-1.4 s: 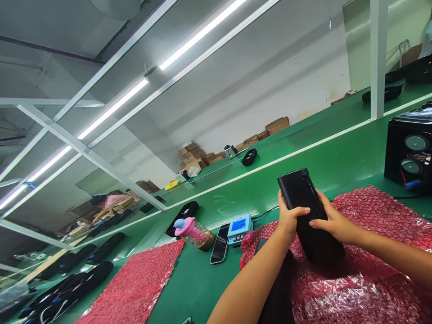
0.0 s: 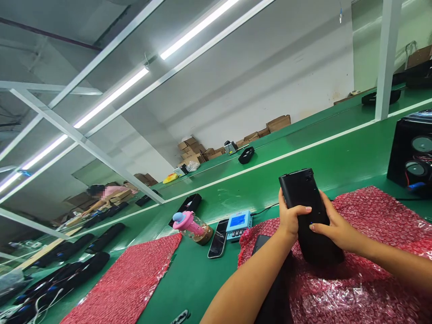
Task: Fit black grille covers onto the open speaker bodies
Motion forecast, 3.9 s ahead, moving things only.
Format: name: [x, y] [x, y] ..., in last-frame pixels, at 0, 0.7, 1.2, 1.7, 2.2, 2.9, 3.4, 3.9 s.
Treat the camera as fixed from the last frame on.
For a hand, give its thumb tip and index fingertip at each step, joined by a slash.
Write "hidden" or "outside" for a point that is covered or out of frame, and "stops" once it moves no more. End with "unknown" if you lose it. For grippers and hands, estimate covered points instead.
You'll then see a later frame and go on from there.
right hand: [310, 223]/[317, 191] [310, 222]/[317, 190] [310, 223]/[316, 191] [311, 222]/[317, 190] [310, 222]/[316, 190] [310, 222]/[315, 190] [313, 224]/[316, 191] [313, 210]/[314, 186]

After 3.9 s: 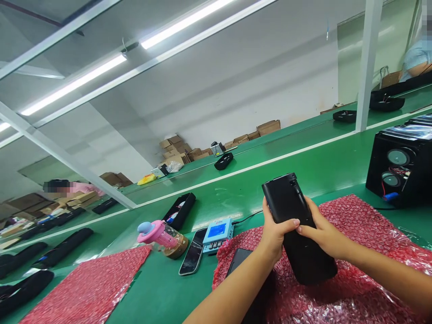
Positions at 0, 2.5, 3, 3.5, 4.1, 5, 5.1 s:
black speaker with cover fitted: [298, 229] [271, 177] [282, 178] stops
black patterned grille cover: [252, 290] [252, 290] [252, 290] outside outside outside outside
left hand: [300, 222]/[271, 195] [274, 171]/[259, 162] [269, 192]/[260, 178] outside/[248, 262] outside/[240, 259] outside/[180, 282] outside/[167, 294]
right hand: [296, 224]/[298, 196] [290, 231]/[284, 225] [297, 229]/[292, 229] [300, 232]/[296, 232] [300, 235]/[298, 235] stops

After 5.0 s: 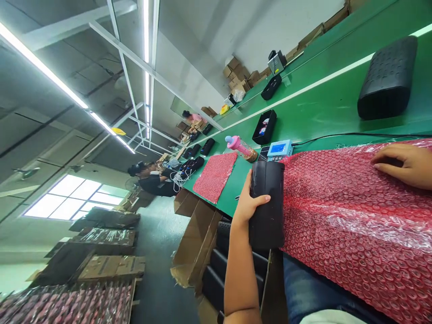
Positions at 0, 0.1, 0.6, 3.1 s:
black patterned grille cover: [267, 205] [263, 207] [241, 203] [253, 189]
open black speaker body: [265, 127] [265, 127] [265, 127] [294, 113]
left hand: [271, 196]/[251, 169] [266, 198]/[245, 173] [249, 196]/[231, 171] [287, 99]/[283, 121]

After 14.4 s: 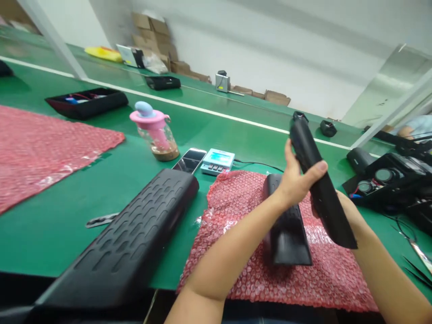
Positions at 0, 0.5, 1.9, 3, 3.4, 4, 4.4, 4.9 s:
open black speaker body: [286, 222] [275, 222] [264, 224] stops
glossy black panel with round grilles: [321, 183] [340, 217] [334, 196] stops
left hand: [319, 159]/[291, 138] [293, 193]/[284, 175] [275, 176]/[265, 181] stops
right hand: [321, 189]/[309, 189] [348, 214]/[348, 211] [294, 224]/[272, 219] stops

